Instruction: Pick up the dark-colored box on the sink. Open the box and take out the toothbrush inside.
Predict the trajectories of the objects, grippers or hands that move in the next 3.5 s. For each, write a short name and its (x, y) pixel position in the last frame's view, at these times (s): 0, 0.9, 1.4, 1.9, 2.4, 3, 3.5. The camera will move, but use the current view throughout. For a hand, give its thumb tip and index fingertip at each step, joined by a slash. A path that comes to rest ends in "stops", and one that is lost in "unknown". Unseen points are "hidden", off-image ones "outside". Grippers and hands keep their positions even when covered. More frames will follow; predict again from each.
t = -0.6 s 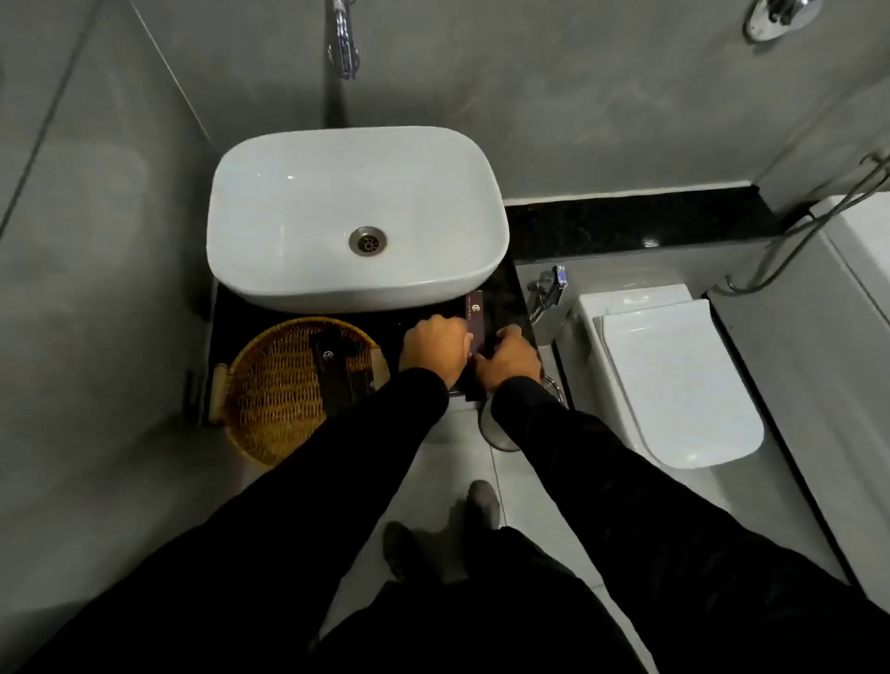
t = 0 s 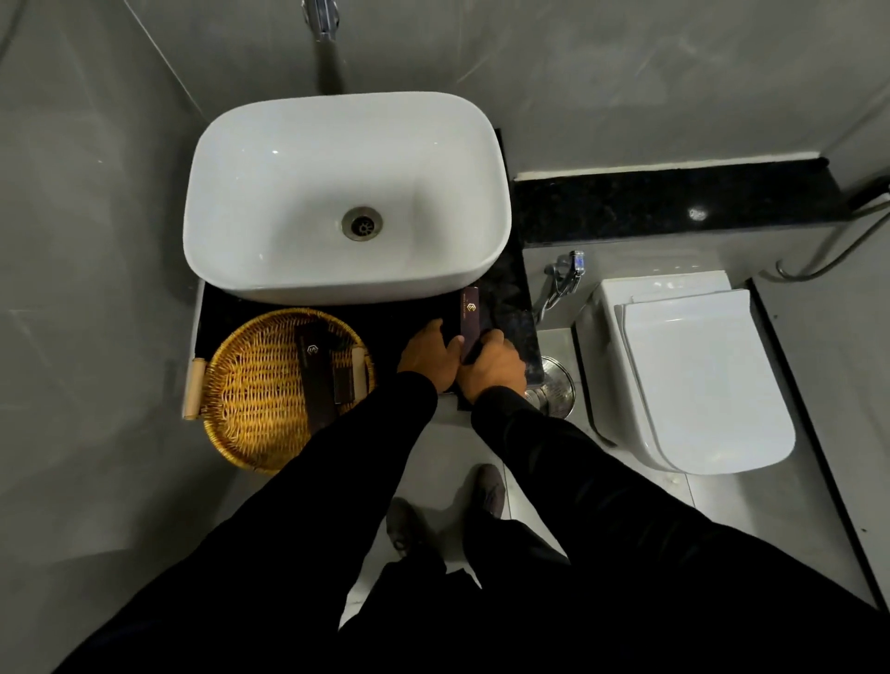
long dark brown box: (470, 333) (430, 331) (427, 303) (455, 275) (393, 283) (320, 290) (299, 280)
left hand: (460, 338)/(439, 323) (404, 269)/(410, 276) (357, 227)/(372, 240) (369, 263)/(388, 268) (340, 309)/(365, 292) (342, 306)/(369, 313) (348, 304)/(374, 319)
right hand: (455, 348)/(483, 348) (413, 378)/(441, 351) (459, 333)/(479, 323) (502, 254)/(536, 237) (407, 244)/(433, 183) (339, 231)/(357, 148) (303, 217)/(333, 131)

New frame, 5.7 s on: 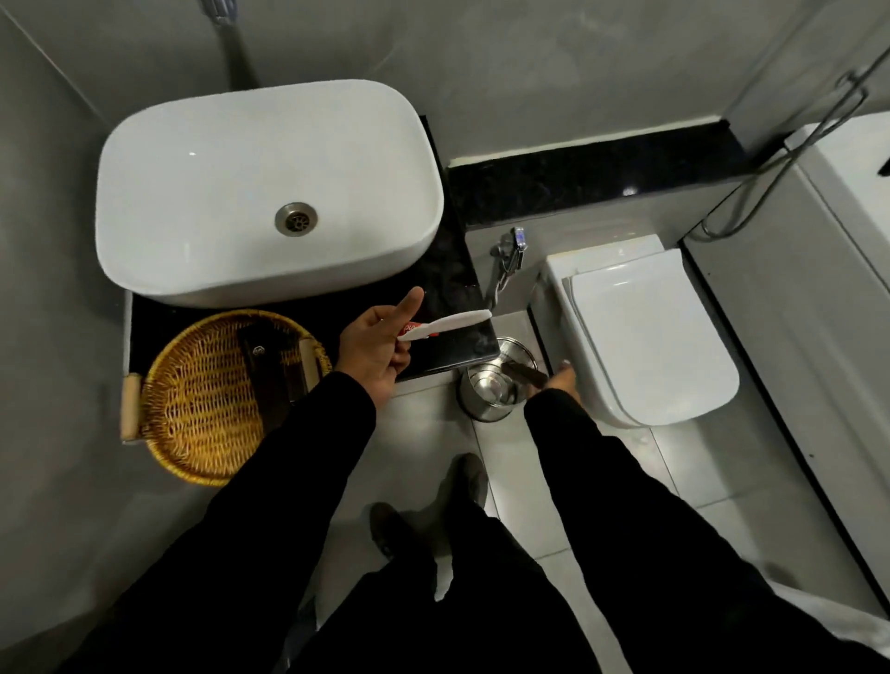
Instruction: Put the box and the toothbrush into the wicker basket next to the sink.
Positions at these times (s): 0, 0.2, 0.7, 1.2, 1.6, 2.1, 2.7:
long dark brown box: (526, 374) (513, 378) (482, 387) stops
white toothbrush: (434, 328) (426, 323) (363, 346) (181, 400) (211, 424) (227, 407) (212, 390)
small red and blue toothpaste tube: (417, 329) (409, 327) (321, 329) (184, 371) (171, 395) (229, 383) (231, 389)
left hand: (418, 290)/(399, 317) (411, 291)/(392, 317) (344, 304)/(326, 317) (145, 339)/(165, 344) (175, 402)/(188, 396) (209, 367)/(207, 365) (199, 375)/(202, 373)
right hand: (557, 365)/(555, 383) (583, 341)/(576, 349) (320, 313)/(335, 328) (198, 386)/(205, 423) (187, 410)/(174, 441) (233, 396)/(253, 409) (233, 409)/(257, 423)

